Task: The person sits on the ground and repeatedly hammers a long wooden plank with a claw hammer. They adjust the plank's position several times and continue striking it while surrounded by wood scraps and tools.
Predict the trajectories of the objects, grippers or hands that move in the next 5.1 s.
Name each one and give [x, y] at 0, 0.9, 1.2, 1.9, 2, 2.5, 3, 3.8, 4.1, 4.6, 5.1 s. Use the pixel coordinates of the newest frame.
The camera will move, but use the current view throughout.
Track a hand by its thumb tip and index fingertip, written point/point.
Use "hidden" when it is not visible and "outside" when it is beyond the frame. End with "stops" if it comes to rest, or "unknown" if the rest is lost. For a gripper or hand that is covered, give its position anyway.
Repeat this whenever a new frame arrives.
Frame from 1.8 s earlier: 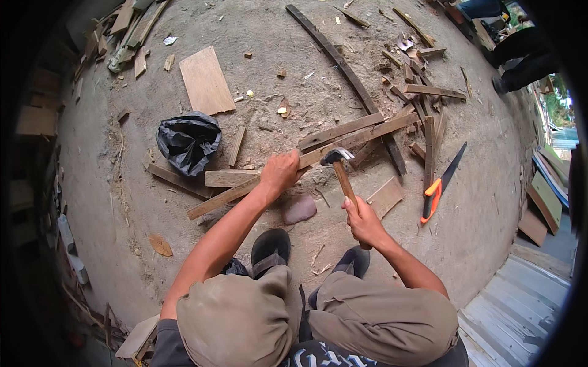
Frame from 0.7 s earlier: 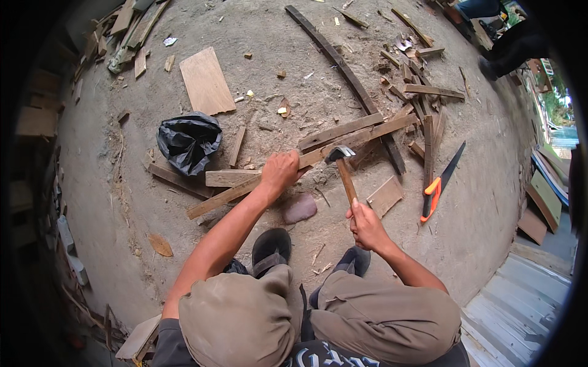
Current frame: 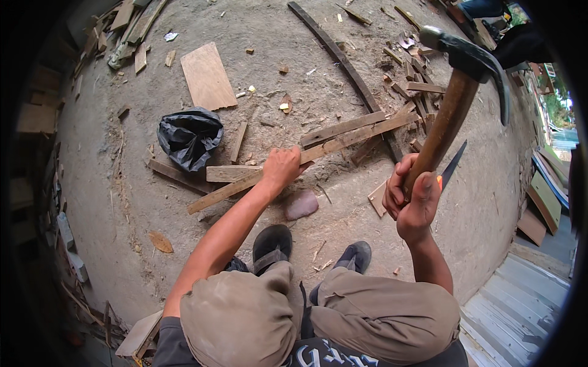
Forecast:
claw hammer with wooden handle: [447, 119] [372, 177] [358, 177] [375, 171] [358, 170] [365, 167] [344, 175] [352, 167] [337, 162] [357, 167] [354, 150]
right hand: [422, 173]/[394, 173] [367, 204]/[357, 214] [359, 199]/[350, 210] [370, 197]/[360, 209] [356, 197]/[352, 207] [356, 196]/[354, 200] [348, 194]/[348, 204] [350, 194]/[351, 199] [340, 187]/[345, 192] [355, 194]/[354, 202] [355, 189]/[352, 191]

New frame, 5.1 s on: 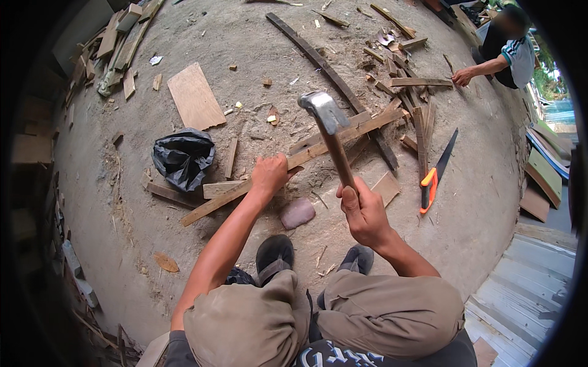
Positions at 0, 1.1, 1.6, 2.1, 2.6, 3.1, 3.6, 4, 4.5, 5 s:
claw hammer with wooden handle: [338, 154] [364, 170] [333, 166] [367, 170] [340, 177] [359, 208] [354, 189] [361, 211] [372, 219] [370, 223]
long wooden plank with nails: [297, 160] [295, 161] [297, 160] [313, 126] [310, 129] [322, 160] [293, 136] [325, 165] [333, 173] [303, 136]
left hand: [301, 171]/[281, 165] [304, 169]/[282, 166] [304, 169]/[281, 165] [293, 174]/[279, 178] [300, 187]/[289, 194] [301, 230]/[289, 235] [296, 200]/[285, 209] [297, 230]/[289, 230] [293, 253]/[286, 246] [266, 212]/[263, 196]
right hand: [343, 192]/[342, 194] [347, 194]/[344, 197] [336, 189]/[338, 194] [357, 193]/[360, 192] [337, 209]/[343, 206] [378, 239]/[384, 226] [352, 230]/[358, 222] [382, 244]/[387, 227] [402, 258]/[399, 244] [394, 256]/[391, 243]

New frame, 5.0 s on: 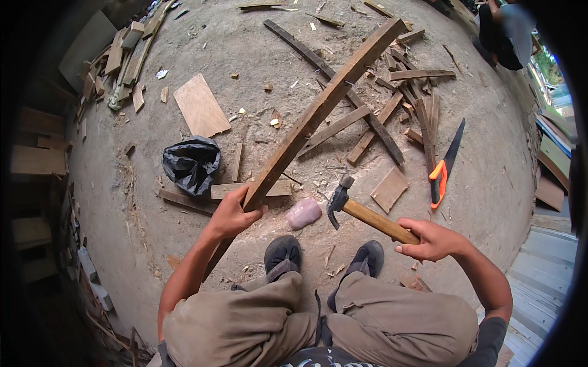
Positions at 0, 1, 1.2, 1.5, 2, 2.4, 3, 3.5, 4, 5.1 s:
claw hammer with wooden handle: [371, 218] [340, 227] [339, 224] [339, 226] [341, 228] [338, 226] [350, 192] [361, 188] [369, 199] [356, 195]
long wooden plank with nails: [299, 136] [324, 139] [319, 138] [325, 142] [333, 146] [334, 139] [322, 130] [333, 132] [354, 127] [349, 110]
left hand: [267, 211]/[263, 196] [275, 199]/[269, 203] [274, 199]/[268, 203] [277, 201]/[271, 203] [280, 203]/[278, 201] [283, 199]/[281, 194] [289, 198]/[294, 196] [287, 219]/[290, 223] [263, 214]/[258, 203] [276, 217]/[274, 207]
right hand: [397, 251]/[394, 238] [368, 239]/[373, 249] [367, 238]/[374, 248] [366, 239]/[373, 249] [367, 241]/[376, 251] [366, 240]/[370, 252] [376, 214]/[375, 226] [388, 215]/[385, 224] [396, 220]/[400, 231] [380, 219]/[378, 228]

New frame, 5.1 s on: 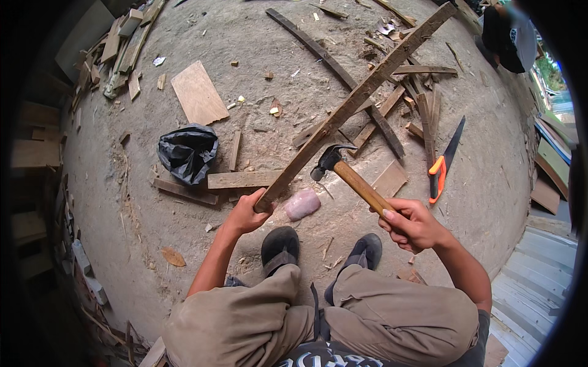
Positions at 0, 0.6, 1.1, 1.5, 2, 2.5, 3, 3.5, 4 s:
claw hammer with wooden handle: [360, 186] [359, 178] [360, 155] [387, 141] [391, 152] [393, 156] [398, 143] [366, 154] [366, 164]
long wooden plank with nails: [354, 101] [343, 102] [282, 119] [297, 114] [358, 107] [362, 113] [323, 117] [322, 121] [330, 127]
left hand: [276, 208]/[273, 197] [286, 211]/[283, 200] [288, 189]/[282, 195] [285, 198]/[278, 200] [288, 214]/[279, 209] [306, 227]/[304, 217] [283, 217]/[278, 210] [289, 218]/[283, 214] [295, 222]/[291, 214]
right hand: [384, 212]/[381, 221] [382, 205]/[380, 217] [366, 181]/[361, 177] [380, 161]/[385, 151] [373, 148]/[374, 154] [377, 142]/[379, 146] [390, 148]/[387, 153] [363, 161]/[363, 160] [362, 168]/[361, 169]

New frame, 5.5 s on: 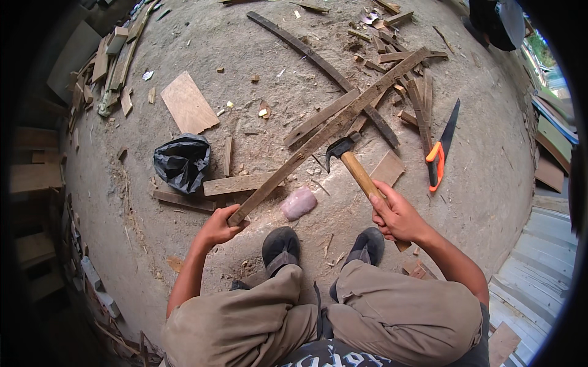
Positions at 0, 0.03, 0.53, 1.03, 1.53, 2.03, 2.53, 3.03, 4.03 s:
claw hammer with wooden handle: [364, 182] [364, 182] [362, 196] [360, 207] [364, 181] [367, 167] [350, 160] [370, 147] [348, 174]
long wooden plank with nails: [326, 133] [326, 133] [333, 145] [307, 146] [288, 101] [296, 151] [295, 150] [295, 153] [292, 159]
left hand: [249, 225]/[242, 218] [249, 225]/[243, 219] [233, 219]/[228, 214] [189, 197]/[181, 193] [215, 191]/[205, 194] [265, 205]/[254, 225] [263, 204]/[251, 228] [262, 209]/[250, 233] [261, 213]/[248, 237]
right hand: [372, 199]/[366, 185] [372, 199]/[366, 186] [369, 219]/[361, 196] [381, 225]/[368, 217] [370, 202]/[364, 202] [359, 180]/[359, 186] [357, 164]/[351, 179] [367, 156]/[359, 170] [359, 175]/[356, 192]

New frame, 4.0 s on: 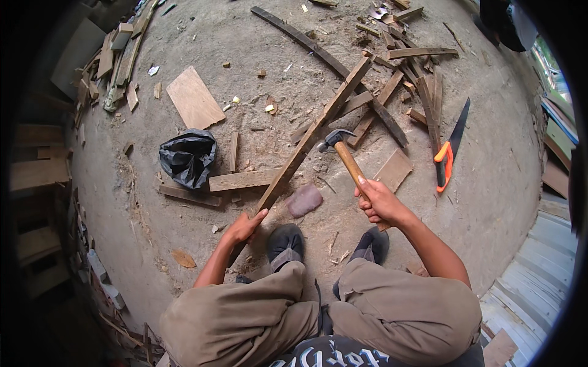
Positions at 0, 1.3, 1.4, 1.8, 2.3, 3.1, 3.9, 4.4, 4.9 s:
claw hammer with wooden handle: [355, 172] [350, 191] [351, 192] [350, 190] [350, 189] [350, 187] [349, 179] [348, 179] [341, 186]
long wooden plank with nails: [300, 154] [321, 144] [320, 143] [314, 140] [312, 142] [307, 145] [313, 143] [316, 143] [320, 128]
left hand: [267, 209]/[254, 232] [271, 204]/[254, 215] [271, 204]/[254, 214] [270, 202]/[252, 214] [269, 202]/[251, 212] [265, 199]/[246, 208] [264, 220]/[261, 208] [269, 220]/[261, 218] [255, 219]/[246, 219]
right hand: [366, 174]/[363, 191] [361, 194]/[358, 207] [363, 194]/[359, 208] [362, 193]/[359, 206] [361, 192]/[358, 205] [360, 189]/[360, 200] [361, 182]/[356, 195] [359, 186]/[355, 197] [353, 202]/[347, 208]

